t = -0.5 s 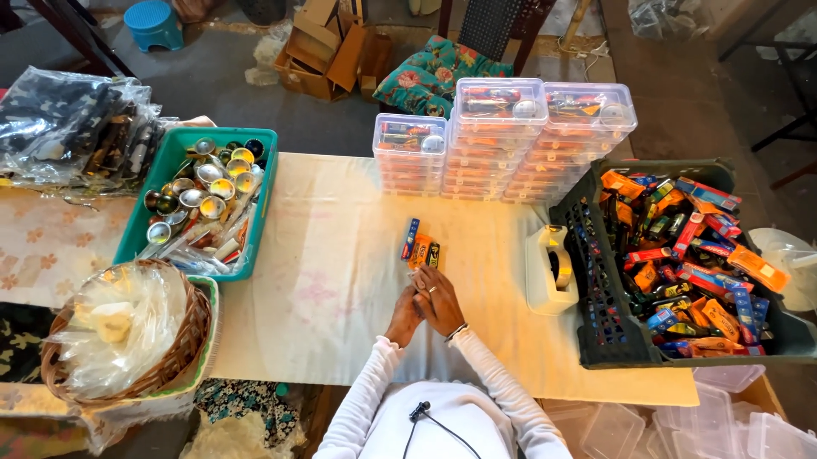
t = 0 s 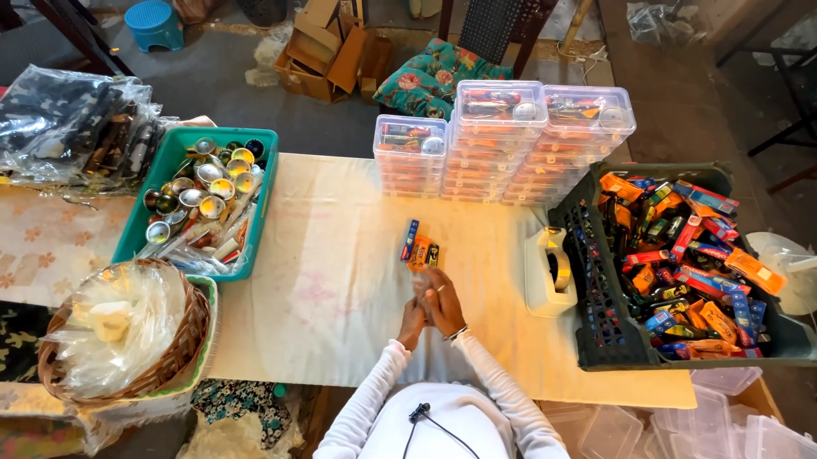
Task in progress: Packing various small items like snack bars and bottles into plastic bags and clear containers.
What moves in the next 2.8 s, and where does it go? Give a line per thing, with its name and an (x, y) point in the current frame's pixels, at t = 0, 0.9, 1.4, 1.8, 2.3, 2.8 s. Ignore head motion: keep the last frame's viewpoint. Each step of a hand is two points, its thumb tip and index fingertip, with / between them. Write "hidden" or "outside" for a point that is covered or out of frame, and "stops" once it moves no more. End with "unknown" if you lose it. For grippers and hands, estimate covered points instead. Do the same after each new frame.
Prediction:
left hand: (424, 294)/(433, 290) (434, 301)/(435, 289) (431, 300)/(433, 292) (431, 301)/(431, 292) (421, 294)/(429, 298) (436, 305)/(441, 289)
right hand: (432, 284)/(430, 263) (439, 278)/(428, 273) (439, 277)/(426, 274) (436, 278)/(425, 276) (428, 283)/(417, 278) (439, 280)/(430, 278)

